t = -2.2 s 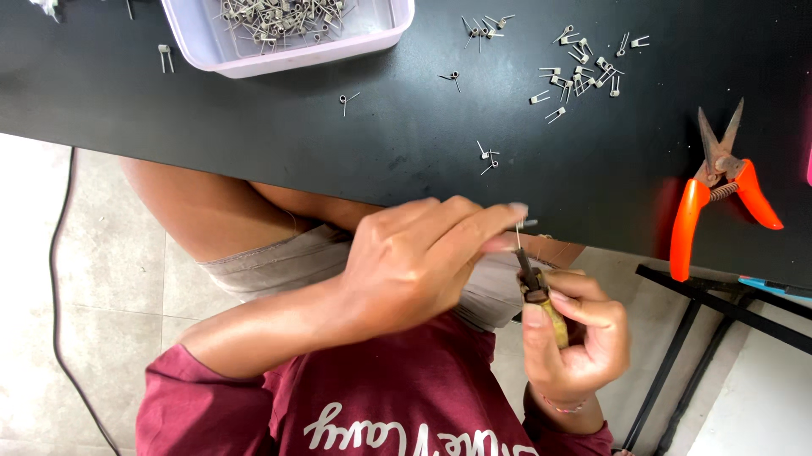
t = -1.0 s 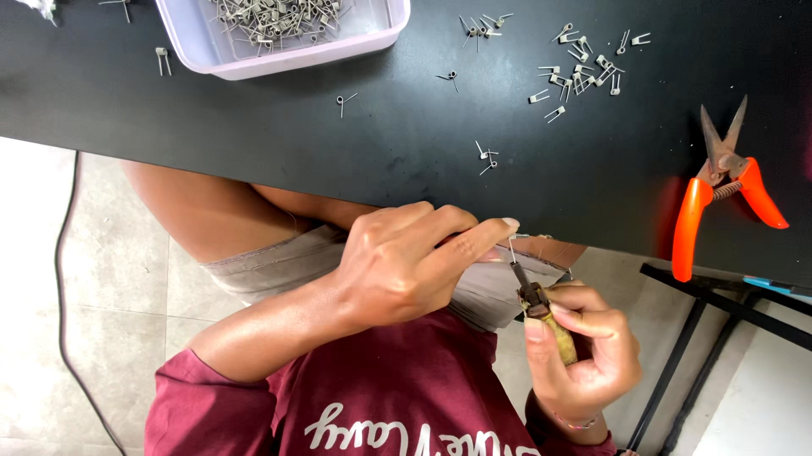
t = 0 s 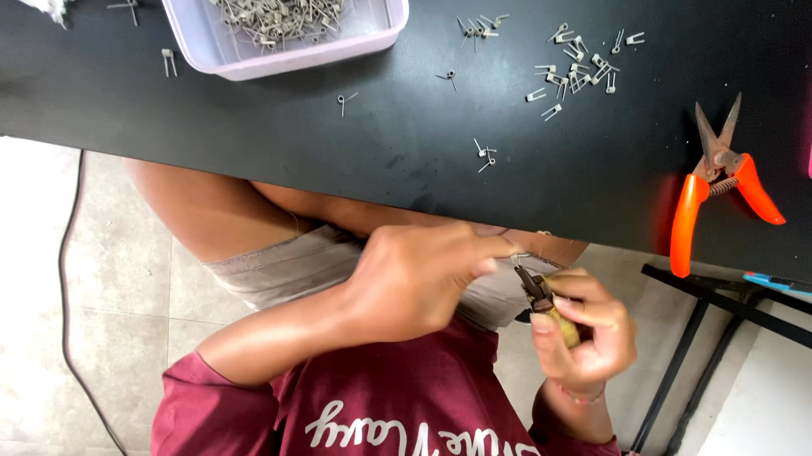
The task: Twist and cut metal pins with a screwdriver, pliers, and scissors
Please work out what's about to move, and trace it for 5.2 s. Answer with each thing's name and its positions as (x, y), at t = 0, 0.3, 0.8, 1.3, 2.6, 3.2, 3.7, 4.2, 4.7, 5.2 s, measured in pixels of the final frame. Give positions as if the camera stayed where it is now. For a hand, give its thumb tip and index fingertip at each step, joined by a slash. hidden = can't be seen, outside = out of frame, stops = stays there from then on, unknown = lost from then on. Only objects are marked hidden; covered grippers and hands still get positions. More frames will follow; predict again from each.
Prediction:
yellow-handled pliers: (543, 304) (542, 297) (541, 302) (542, 301) (541, 306) (542, 312) (542, 327) (552, 344) (534, 347) (541, 341)
red and black screwdriver: (488, 258) (461, 265) (467, 257) (484, 259) (465, 258) (467, 254) (460, 267) (483, 320) (465, 319) (457, 312)
small coiled metal pin: (516, 257) (520, 257) (513, 254) (521, 258) (521, 259) (520, 261) (518, 276) (517, 341) (489, 336) (480, 343)
left hand: (484, 263)/(511, 248) (498, 268)/(498, 222) (483, 252)/(505, 239) (508, 273)/(510, 255) (506, 260)/(515, 214) (507, 256)/(506, 254) (501, 279)/(503, 267) (507, 338)/(507, 328) (487, 317)/(489, 333) (481, 334)/(484, 338)
right hand: (539, 320)/(565, 309) (542, 308)/(566, 305) (536, 317)/(561, 307) (542, 314)/(565, 307) (541, 318)/(565, 314) (543, 325)/(566, 319) (551, 338)/(569, 335) (566, 365)/(575, 338) (531, 369)/(550, 349) (532, 369)/(556, 347)

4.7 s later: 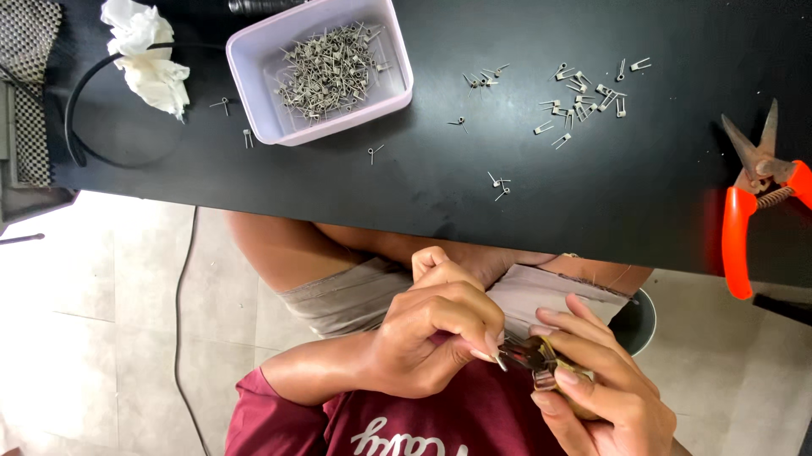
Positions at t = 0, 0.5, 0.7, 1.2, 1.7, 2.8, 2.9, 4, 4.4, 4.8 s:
yellow-handled pliers: (548, 367) (549, 348) (535, 337) (538, 323) (498, 344) (495, 324) (499, 323) (540, 353) (478, 448) outside
red and black screwdriver: (464, 334) (462, 329) (466, 326) (470, 345) (451, 305) (464, 288) (460, 287) (440, 323) (467, 356) (464, 354)
small coiled metal pin: (496, 353) (490, 361) (496, 360) (491, 362) (519, 337) (537, 298) (536, 299) hidden hidden hidden
left hand: (484, 332)/(487, 347) (482, 349)/(489, 354) (481, 349)/(494, 353) (486, 352)/(499, 347) (496, 321)/(488, 336) (504, 287)/(507, 298) (500, 287)/(501, 295) (469, 370)/(500, 344) (489, 419)/(497, 384) (486, 417)/(481, 385)
right hand: (549, 391)/(560, 369) (553, 391)/(569, 368) (563, 390)/(573, 364) (580, 361)/(597, 346) (558, 377)/(572, 366) (555, 370)/(580, 359) (557, 369)/(584, 359) (650, 379)/(634, 350) (524, 436)/outside (513, 429)/outside

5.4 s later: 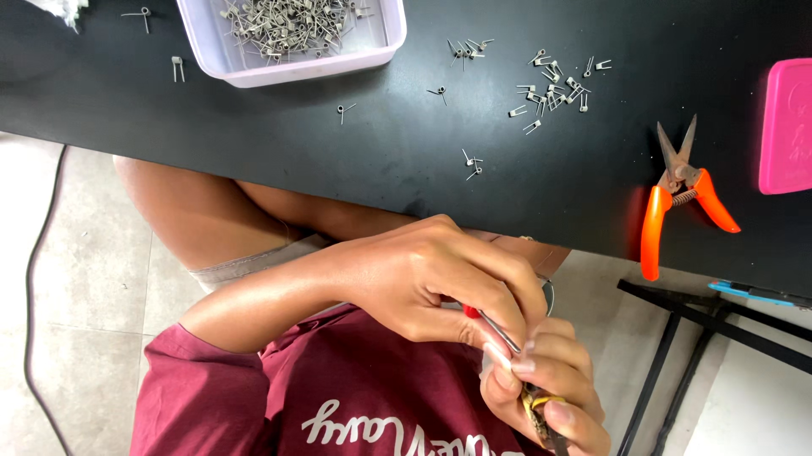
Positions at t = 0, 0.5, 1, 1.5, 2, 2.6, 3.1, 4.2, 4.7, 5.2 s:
yellow-handled pliers: (538, 408) (551, 390) (559, 373) (548, 366) (544, 326) (504, 301) stops
red and black screwdriver: (472, 312) (475, 301) (479, 292) (475, 302) (439, 331) (454, 317) (472, 273) (496, 231) (507, 218) (474, 215)
orange-handled scissors: (679, 182) (679, 182) (679, 182) (679, 182) (679, 182) (679, 182) (706, 227) (545, 277) (588, 271) (676, 188)
small coiled metal pin: hidden hidden hidden hidden (512, 359) (522, 344) hidden (564, 234) (576, 221) hidden
left hand: (496, 347)/(519, 348) (499, 340)/(518, 355) (509, 343)/(537, 335) (506, 332)/(520, 344) (492, 351)/(506, 355) (514, 334)/(517, 329) (532, 269)/(537, 285) (534, 211)/(552, 232) (563, 219)/(570, 219) (452, 201)/(478, 196)
right hand: (509, 366)/(554, 408) (521, 371)/(552, 375) (517, 360)/(552, 351) (483, 358)/(537, 351) (502, 326)/(520, 307) (684, 246)/(690, 234) (696, 268)/(751, 218) (544, 323)/(572, 264) (596, 309)/(627, 247) (648, 192)/(711, 151)

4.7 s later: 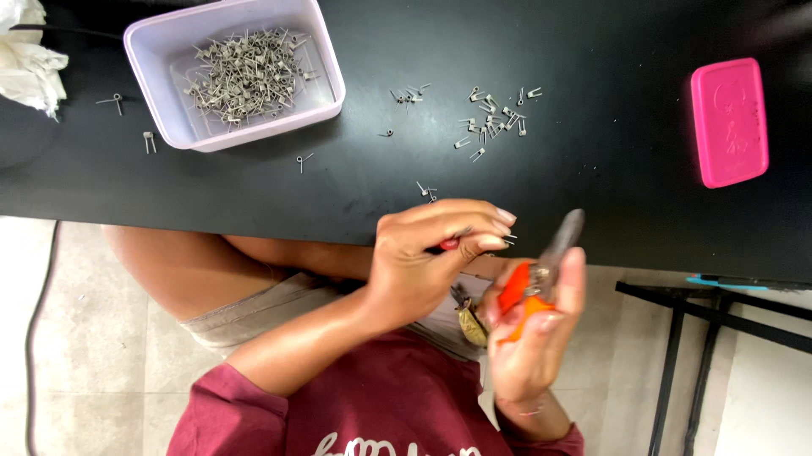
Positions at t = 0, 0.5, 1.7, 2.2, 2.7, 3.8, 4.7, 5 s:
red and black screwdriver: (450, 243) (432, 241) (379, 297) (377, 299) (377, 305) (376, 301) (419, 316) (425, 321)
orange-handled scissors: (542, 281) (613, 196) (611, 189) stops
small coiled metal pin: (506, 239) hidden (442, 218) (456, 249) (479, 297) (480, 144) stops
small coiled metal pin: (424, 191) (424, 191) (424, 191) (424, 191) (424, 191) (435, 195) (487, 310) (494, 321)
left hand: (498, 238)/(505, 237) (410, 231)/(432, 224) (413, 275)/(422, 265) (407, 277)/(421, 267) (400, 284)/(421, 273) (402, 280)/(420, 267) (443, 323)/(446, 310) (454, 325)/(455, 313)
right hand: (549, 316)/(574, 255) (591, 201)/(635, 160) (445, 224)/(444, 206) (461, 242)/(462, 238) (480, 293)/(491, 293) (441, 191)/(439, 196) (482, 319)/(496, 308) (486, 328)/(513, 324)

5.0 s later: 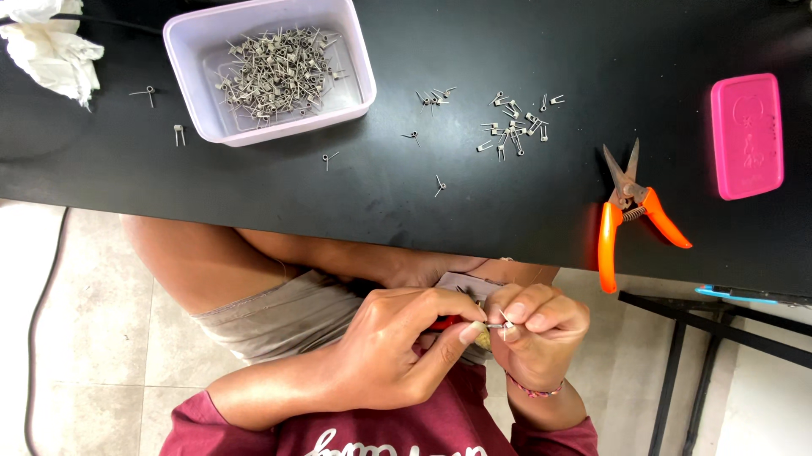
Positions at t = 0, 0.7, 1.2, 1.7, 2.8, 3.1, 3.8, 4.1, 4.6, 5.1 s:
yellow-handled pliers: (480, 332) (480, 332) (476, 325) (525, 320) (499, 311) (502, 321) (503, 318) (500, 318) (511, 325) (512, 325)
red and black screwdriver: (447, 323) (434, 288) (455, 278) (456, 269) (440, 263) (430, 265) (433, 277) (432, 279) (436, 280) (449, 267)
small coiled metal pin: (507, 326) (485, 289) (492, 276) (490, 266) (475, 258) (467, 266) (480, 275) (480, 275) (492, 278) (494, 262)
left hand: (476, 328)/(476, 316) (480, 293)/(488, 292) (484, 264)/(489, 287) (481, 261)/(480, 278) (436, 260)/(474, 241) (453, 270)/(460, 241) (457, 274)/(470, 278) (458, 276)/(471, 277) (466, 276)/(492, 265) (479, 261)/(483, 244)
right hand: (501, 333)/(530, 329) (501, 311)/(514, 291) (467, 329)/(475, 312) (530, 333)/(545, 317) (496, 321)/(514, 313) (511, 332)/(524, 326) (510, 330)/(523, 325) (514, 333)/(522, 322) (508, 336)/(534, 329) (505, 339)/(531, 340)

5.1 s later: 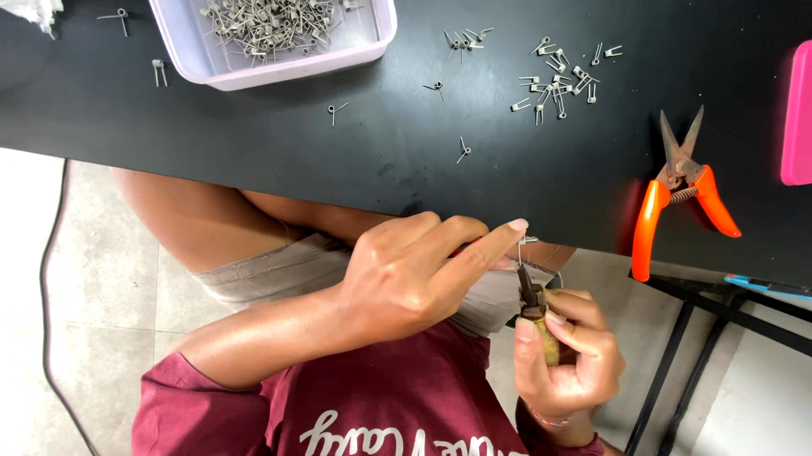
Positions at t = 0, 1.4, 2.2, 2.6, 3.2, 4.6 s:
red and black screwdriver: (472, 247) (464, 278) (471, 270) (469, 263) (477, 269) (466, 262)
small coiled metal pin: (521, 242) (520, 274) (521, 265) (512, 257) (519, 266) (522, 265)
left hand: (508, 241)/(516, 223) (498, 287)/(501, 227) (502, 282)/(512, 247) (477, 262)/(507, 246) (501, 276)/(518, 250) (509, 266)/(509, 258)
right hand: (524, 326)/(553, 328) (536, 331)/(563, 325) (540, 320)/(565, 317) (531, 321)/(557, 317) (535, 322)/(561, 321) (539, 331)/(562, 328)

